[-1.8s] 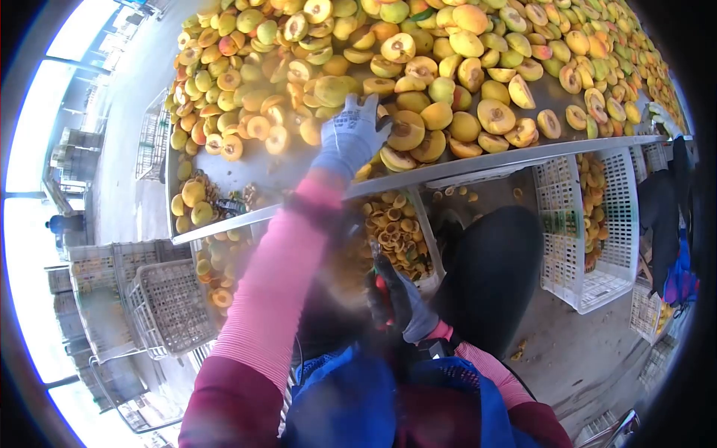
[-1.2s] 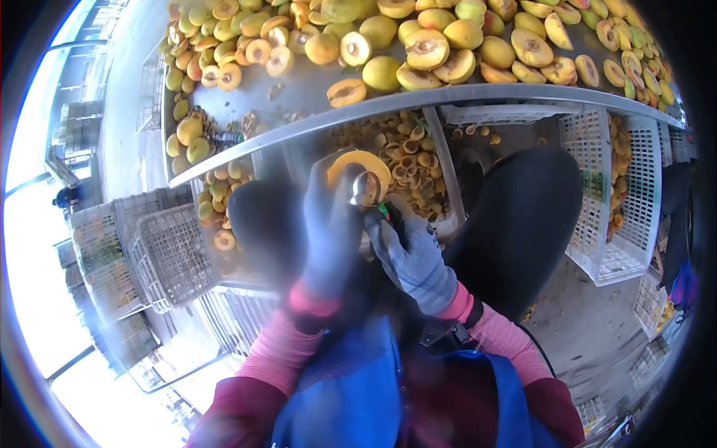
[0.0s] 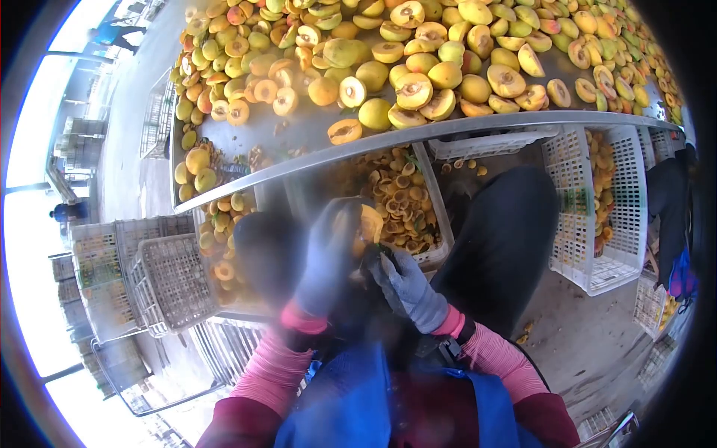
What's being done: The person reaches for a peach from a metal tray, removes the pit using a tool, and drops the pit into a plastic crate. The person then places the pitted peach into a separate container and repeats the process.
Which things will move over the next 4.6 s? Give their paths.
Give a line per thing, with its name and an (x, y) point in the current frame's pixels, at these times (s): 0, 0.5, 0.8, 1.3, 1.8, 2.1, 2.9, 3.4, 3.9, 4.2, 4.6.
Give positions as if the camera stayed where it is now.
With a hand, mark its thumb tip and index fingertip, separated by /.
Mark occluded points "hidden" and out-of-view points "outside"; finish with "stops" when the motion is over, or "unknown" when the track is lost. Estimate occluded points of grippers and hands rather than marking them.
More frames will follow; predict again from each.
pitting tool with red and green handle: (378, 251) (394, 276) (383, 263) (369, 238) (378, 232) (384, 239) (371, 241) (365, 252) (372, 252) stops
yellow peach half: (363, 225) (374, 226) (303, 232) hidden hidden hidden hidden hidden hidden hidden hidden
left hand: (368, 231)/(362, 203) (365, 228)/(362, 210) (287, 233)/(275, 213) (252, 137)/(233, 119) (434, 92)/(432, 51) (369, 103)/(363, 73) (329, 222)/(342, 205) (323, 222)/(342, 207) (337, 223)/(350, 209) (350, 224)/(351, 209) (343, 224)/(347, 209)
right hand: (374, 254)/(362, 260) (395, 244)/(397, 277) (386, 240)/(380, 269) (376, 237)/(369, 255) (378, 216)/(370, 240) (388, 221)/(376, 247) (363, 252)/(359, 247) (360, 264)/(362, 249) (369, 266)/(361, 239) (370, 269)/(364, 244) (363, 268)/(367, 245)

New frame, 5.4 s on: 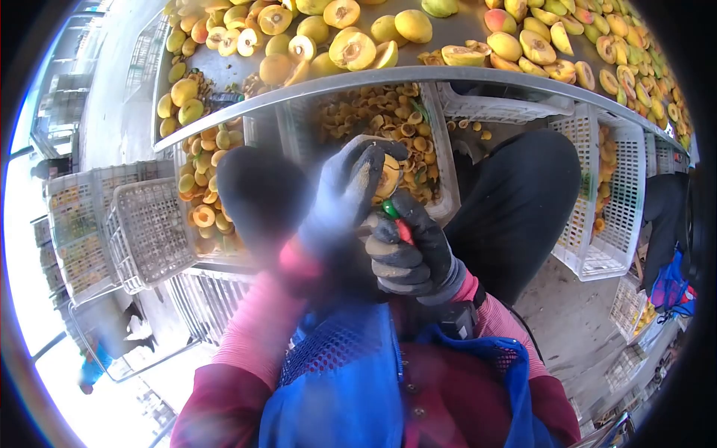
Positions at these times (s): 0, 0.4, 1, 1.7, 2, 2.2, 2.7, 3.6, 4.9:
pitting tool with red and green handle: (393, 214) (387, 203) (398, 171) (415, 156) (432, 150) (393, 182) (383, 194) (386, 192) (380, 171)
yellow peach half: (382, 176) (225, 176) hidden hidden hidden hidden hidden hidden hidden
yellow peach half: (276, 69) (276, 69) (278, 44) (322, 100) (352, 142) (371, 149) (376, 163) hidden hidden
yellow peach half: (301, 48) (301, 48) (301, 48) (301, 48) (301, 48) (301, 48) (301, 48) (301, 48) (365, 144)
left hand: (379, 153)/(397, 156) (233, 164)/(222, 151) (294, 54)/(275, 42) (373, 161)/(370, 120) (338, 133)/(354, 124) (369, 163)/(361, 129) (366, 168)/(366, 146) (252, 82)/(235, 75) (342, 130)/(358, 126)
right hand: (400, 191)/(394, 229) (396, 186)/(388, 218) (405, 155)/(385, 185) (398, 174)/(387, 155) (414, 173)/(410, 147) (386, 203)/(389, 181) (384, 205)/(374, 200) (396, 173)/(380, 199) (376, 188)/(384, 167)

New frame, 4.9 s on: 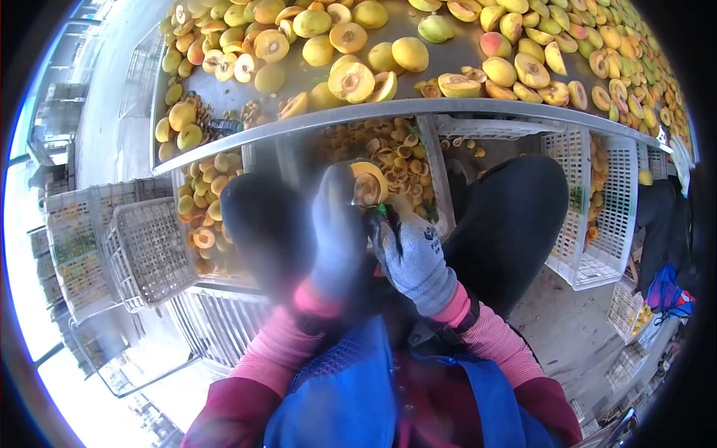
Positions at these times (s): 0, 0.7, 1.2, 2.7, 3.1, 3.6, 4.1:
pitting tool with red and green handle: (381, 211) (383, 226) (395, 245) (404, 195) (377, 228) (379, 230) (382, 255)
yellow peach half: (366, 184) (372, 198) (387, 206) hidden hidden hidden hidden
yellow peach half: (295, 105) (295, 105) (295, 105) (372, 199) (358, 201) (367, 206) (371, 220)
left hand: (345, 172)/(358, 165) (357, 192)/(357, 175) (373, 198)/(382, 192) (350, 191)/(358, 168) (354, 208)/(342, 184) (360, 205)/(360, 184) (370, 207)/(385, 200)
right hand: (378, 226)/(385, 206) (377, 240)/(374, 222) (400, 225)/(398, 262) (392, 208)/(385, 198) (368, 246)/(375, 227) (382, 236)/(367, 223) (388, 236)/(377, 270)

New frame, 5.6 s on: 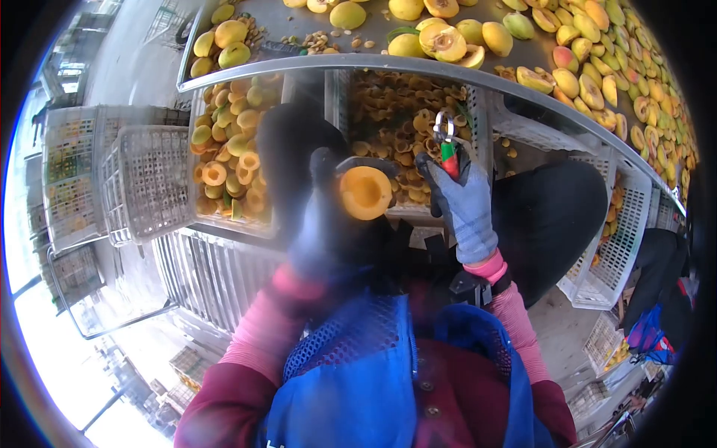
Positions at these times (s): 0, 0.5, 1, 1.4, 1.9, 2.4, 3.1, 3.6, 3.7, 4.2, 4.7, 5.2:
pitting tool with red and green handle: (448, 156) (450, 163) (442, 177) (446, 180) (428, 177) (429, 159) (444, 153) (478, 122) (489, 126) (463, 160) (457, 174) (443, 178)
yellow peach half: hidden hidden hidden hidden hidden hidden hidden (450, 109) (454, 115) (426, 126) (456, 138) (467, 148)
left hand: (334, 164)/(356, 154) (211, 192)/(207, 189) (257, 161)/(242, 147) (227, 201)/(210, 198) (266, 199)/(246, 188) (250, 61)/(246, 51) (369, 16)/outside (430, 80)/(430, 80) (442, 100)/(443, 102) (424, 114)/(419, 105) (443, 120)/(442, 107) (453, 144)/(452, 128)
right hand: (426, 164)/(431, 153) (440, 166)/(437, 166) (436, 177)/(436, 177) (439, 183)/(438, 179) (420, 179)/(420, 173) (420, 165)/(418, 167) (439, 156)/(434, 162) (471, 130)/(461, 118) (475, 127)/(463, 118) (458, 165)/(449, 154) (452, 189)/(456, 170) (438, 199)/(428, 179)

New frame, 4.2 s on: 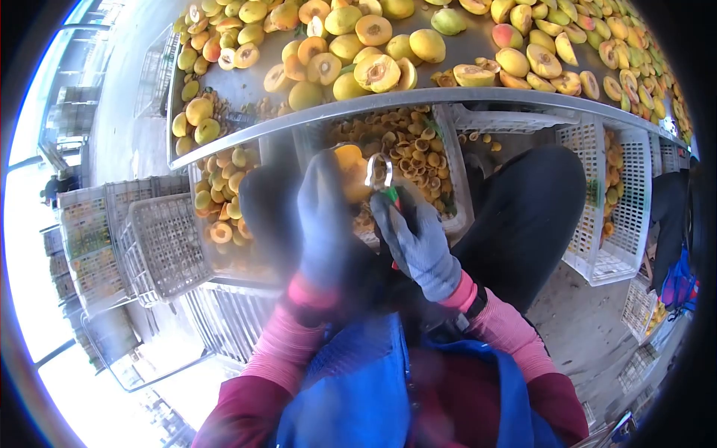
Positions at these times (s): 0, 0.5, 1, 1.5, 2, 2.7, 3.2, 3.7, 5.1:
pitting tool with red and green handle: (390, 194) (392, 207) (392, 208) (401, 219) (413, 234) (435, 211) (428, 207) (430, 245) (444, 178)
yellow peach half: (351, 172) (378, 175) (385, 185) (394, 195) (403, 207) (421, 181) (415, 178) (419, 194) hidden
left hand: (342, 165)/(344, 153) (356, 167)/(363, 149) (380, 180)/(380, 163) (412, 192)/(421, 179) (392, 192)/(405, 172) (409, 165)/(416, 148) (408, 187)/(403, 152) (410, 180)/(417, 177) (403, 89)/(376, 66)
right hand: (382, 202)/(378, 191) (387, 222)/(392, 202) (390, 229)/(381, 212) (412, 236)/(397, 223) (411, 247)/(392, 215) (426, 222)/(431, 203) (413, 221)/(419, 199) (432, 213)/(426, 254) (428, 181)/(417, 180)

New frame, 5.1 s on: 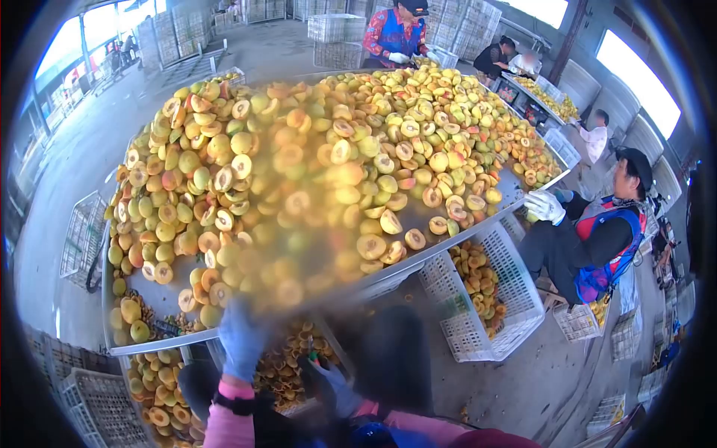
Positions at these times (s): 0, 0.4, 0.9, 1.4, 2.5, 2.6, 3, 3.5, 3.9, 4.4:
pitting tool with red and green handle: (314, 360) (292, 355) (297, 387) (290, 388) (303, 391) (303, 389) (301, 385) (300, 398) (300, 404) (292, 391)
yellow peach half: hidden (266, 363) (271, 370) (271, 374) (274, 373) (274, 368) (276, 373) (281, 377) (293, 385) hidden
left hand: (271, 315)/(253, 303) (265, 366)/(259, 352) (259, 367)/(266, 361) (261, 371)/(264, 361) (263, 373)/(261, 361) (259, 373)/(264, 360) (273, 372)/(269, 360) (280, 371)/(280, 365) (275, 376)/(287, 374) (163, 376)/(146, 371)
right hand: (303, 364)/(298, 365) (287, 368)/(285, 352) (289, 388)/(289, 377) (286, 396)/(290, 383) (296, 396)/(293, 385) (296, 400)/(293, 385) (299, 395)/(296, 376) (299, 390)/(294, 407) (304, 387)/(311, 410) (295, 378)/(292, 398)

